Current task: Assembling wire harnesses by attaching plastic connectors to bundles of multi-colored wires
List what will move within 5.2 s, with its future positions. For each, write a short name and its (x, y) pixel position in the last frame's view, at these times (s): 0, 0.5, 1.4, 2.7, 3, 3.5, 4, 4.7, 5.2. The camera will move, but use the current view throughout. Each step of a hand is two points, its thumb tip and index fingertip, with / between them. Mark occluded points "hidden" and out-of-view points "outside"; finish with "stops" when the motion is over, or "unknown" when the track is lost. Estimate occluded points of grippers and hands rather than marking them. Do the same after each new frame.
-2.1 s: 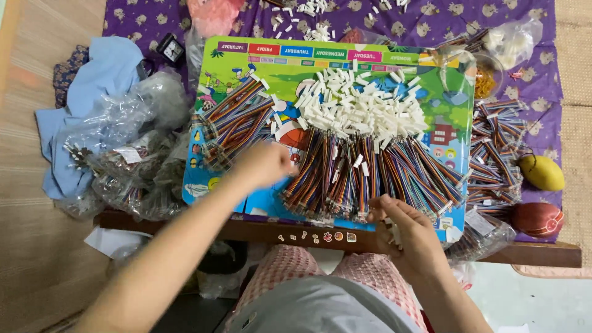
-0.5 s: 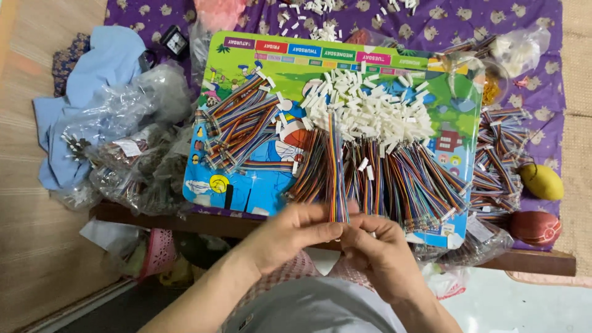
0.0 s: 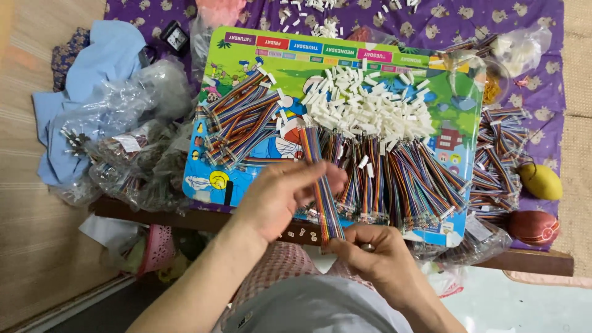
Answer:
multi-colored ribbon wire bundle: (321, 185) (323, 247) (314, 249) (315, 257) (318, 254) (317, 253) (316, 252) (320, 248) (301, 242)
left hand: (326, 167)/(339, 175) (364, 223)/(357, 234) (355, 222)/(363, 225) (358, 232)/(361, 240) (354, 228)/(356, 241) (351, 223)/(355, 236) (349, 225)/(355, 235) (342, 222)/(351, 225) (336, 222)/(341, 231)
right hand: (328, 242)/(346, 267) (362, 199)/(351, 221) (364, 204)/(377, 258) (367, 208)/(383, 262) (371, 202)/(380, 259) (371, 209)/(381, 268) (367, 211)/(382, 268) (363, 208)/(344, 188) (349, 215)/(351, 214)

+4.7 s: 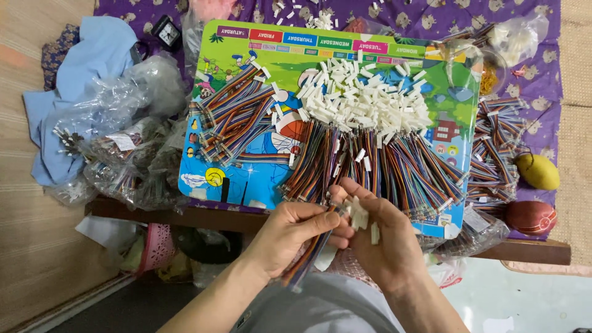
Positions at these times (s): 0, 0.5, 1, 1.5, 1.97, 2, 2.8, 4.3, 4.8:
multi-colored ribbon wire bundle: (316, 245) (297, 239) (288, 244) (281, 244) (280, 240) (280, 240) (279, 239) (281, 238) (282, 244)
handful of white plastic connectors: (361, 218) (364, 214) (367, 221) (377, 225) (383, 225) (383, 226) (379, 227) stops
small white plastic connector: hidden (345, 208) (344, 223) (347, 228) (347, 226) (347, 226) (344, 229) (346, 225) (346, 224)
left hand: (338, 219)/(347, 221) (332, 219)/(337, 228) (337, 240)/(337, 249) (333, 239)/(330, 251) (335, 237)/(330, 248) (335, 236)/(330, 247) (332, 241)/(326, 251) (335, 238)/(321, 246) (338, 234)/(329, 251)
right hand: (359, 204)/(340, 184) (345, 211)/(347, 210) (350, 229)/(338, 211) (354, 233)/(346, 225) (353, 232)/(345, 223) (353, 232)/(345, 223) (351, 235)/(343, 227) (350, 231)/(349, 229) (346, 230)/(343, 228)

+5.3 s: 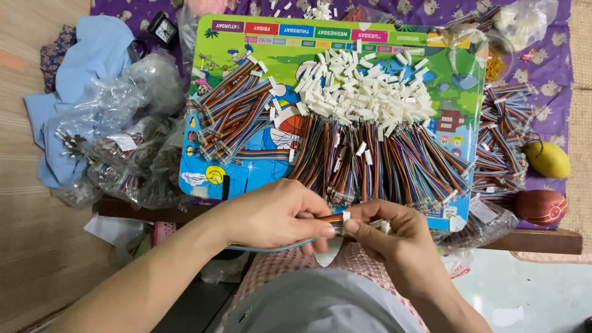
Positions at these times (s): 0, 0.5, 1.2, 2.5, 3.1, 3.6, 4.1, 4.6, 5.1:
multi-colored ribbon wire bundle: (285, 242) (303, 220) (301, 229) (321, 216) (227, 92) hidden hidden hidden hidden
multi-colored ribbon wire bundle: hidden hidden hidden hidden hidden (311, 171) (309, 174) (305, 237) (310, 262)
handful of white plastic connectors: (380, 226) (375, 224) (372, 227) (373, 221) (393, 219) (341, 235) hidden hidden hidden
left hand: (333, 232)/(323, 248) (334, 230)/(320, 236) (324, 219)/(317, 229) (336, 216)/(312, 227) (328, 184)/(312, 189) (312, 184)/(306, 195) (322, 179)/(330, 192) (334, 189)/(342, 201) (352, 233)/(345, 247)
right hand: (347, 225)/(346, 225) (346, 219)/(345, 218) (344, 225)/(345, 224) (343, 221)/(344, 220) (384, 189)/(370, 195) (322, 204)/(325, 234) (321, 232)/(337, 247) (361, 247)/(344, 245) (359, 196)/(375, 238)

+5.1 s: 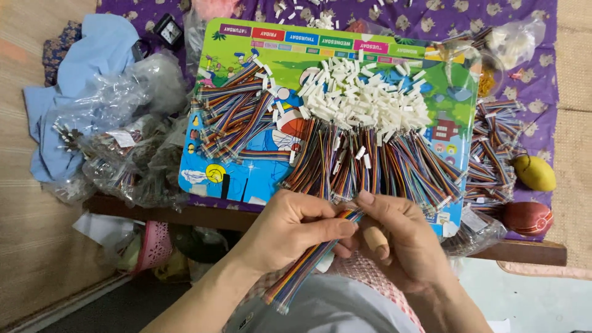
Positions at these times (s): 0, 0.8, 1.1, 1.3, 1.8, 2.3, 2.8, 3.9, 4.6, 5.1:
multi-colored ribbon wire bundle: (313, 255) (304, 261) (302, 246) (295, 234) (302, 251) (298, 250) (288, 248) (281, 246) stops
handful of white plastic connectors: hidden hidden hidden (366, 227) (362, 241) hidden hidden hidden hidden hidden
left hand: (354, 228)/(347, 241) (349, 226)/(351, 234) (339, 215)/(338, 226) (326, 205)/(330, 216) (342, 242)/(343, 253) (336, 245)/(331, 259) (339, 245)/(331, 257) (333, 245)/(325, 253) (334, 241)/(324, 251) (332, 237)/(319, 247)
right hand: (361, 194)/(376, 234) (346, 204)/(362, 248) (361, 186)/(360, 247) (366, 204)/(341, 192) (350, 212)/(339, 212) (352, 234)/(342, 228) (360, 238)/(347, 225) (354, 233)/(343, 225) (351, 233)/(345, 231) (338, 232)/(336, 232)

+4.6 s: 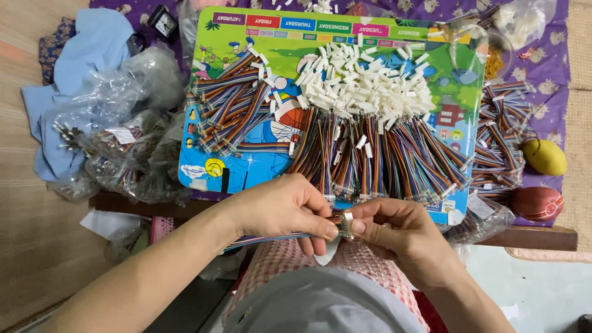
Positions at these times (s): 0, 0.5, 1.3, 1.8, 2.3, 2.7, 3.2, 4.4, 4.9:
multi-colored ribbon wire bundle: (285, 237) (283, 235) (298, 235) (285, 250) (326, 228) (289, 242) (320, 210) (333, 208) (332, 207)
small white plastic connector: (349, 220) (342, 215) (349, 219) (350, 225) (355, 219) (350, 213) (362, 207) (374, 210) (374, 210)
left hand: (336, 235)/(326, 245) (334, 230)/(321, 240) (331, 215)/(325, 232) (329, 222)/(326, 235) (336, 212)/(325, 228) (337, 212)/(322, 227) (345, 213)/(336, 226) (357, 214)/(339, 234) (352, 215)/(333, 230)
right hand: (353, 226)/(347, 223) (340, 225)/(338, 225) (352, 224)/(345, 220) (347, 232)/(341, 231) unknown

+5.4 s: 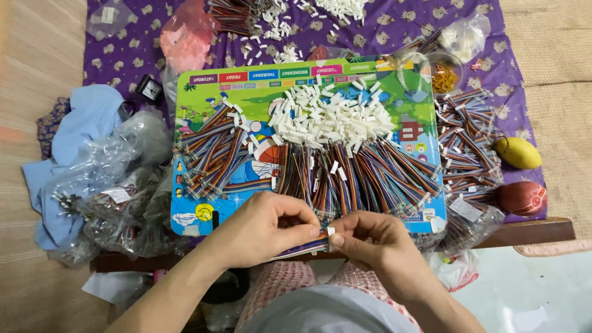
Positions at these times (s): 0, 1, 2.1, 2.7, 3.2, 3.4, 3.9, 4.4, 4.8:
multi-colored ribbon wire bundle: (298, 248) (303, 231) (232, 154) hidden hidden hidden hidden hidden hidden
multi-colored ribbon wire bundle: hidden hidden hidden (344, 187) (325, 204) (323, 212) (324, 246) (320, 246) (318, 242)
small white plastic connector: (330, 233) (329, 225) (260, 125) hidden hidden hidden hidden hidden hidden
left hand: (317, 232)/(317, 239) (323, 237)/(301, 249) (344, 216)/(349, 214) (363, 226)/(370, 226) (318, 169)/(332, 170) (327, 177)/(339, 175) (356, 220)/(345, 238) (350, 221)/(351, 232) (343, 218)/(345, 232)
right hand: (332, 238)/(332, 241) (331, 232)/(330, 230) (418, 198)/(426, 207) (355, 238)/(361, 261) (344, 260)/(349, 279) (350, 248)/(362, 269) (362, 191)/(381, 237) (360, 193)/(380, 243) (351, 192)/(363, 239)

